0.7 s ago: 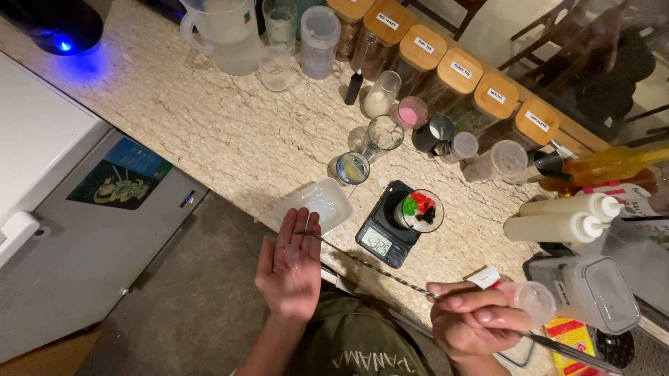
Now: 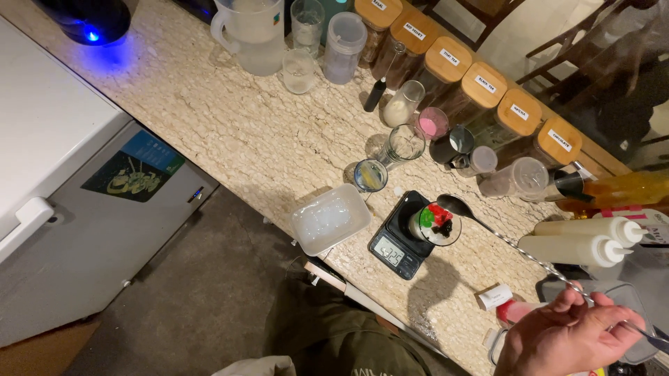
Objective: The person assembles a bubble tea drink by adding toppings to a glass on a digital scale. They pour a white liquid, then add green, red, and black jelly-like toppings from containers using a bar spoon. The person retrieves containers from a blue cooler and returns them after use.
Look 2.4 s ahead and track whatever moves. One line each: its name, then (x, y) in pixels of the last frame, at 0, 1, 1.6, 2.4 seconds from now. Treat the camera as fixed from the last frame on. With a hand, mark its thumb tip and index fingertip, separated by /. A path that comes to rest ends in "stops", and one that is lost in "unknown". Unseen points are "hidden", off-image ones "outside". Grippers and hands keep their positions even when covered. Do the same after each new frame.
long twisted metal bar spoon: (557, 275) (383, 225) (387, 234) (346, 241)
translucent rectangular tub of clear jelly: (329, 219) (331, 218) (340, 225) (349, 214)
left hand: (306, 338)/(389, 286) (331, 251)/(298, 205) (332, 254)/(305, 209) (381, 290)/(405, 274)
right hand: (625, 307)/(610, 313) (383, 222)/(383, 226) (407, 227)/(408, 227) (358, 250)/(351, 249)

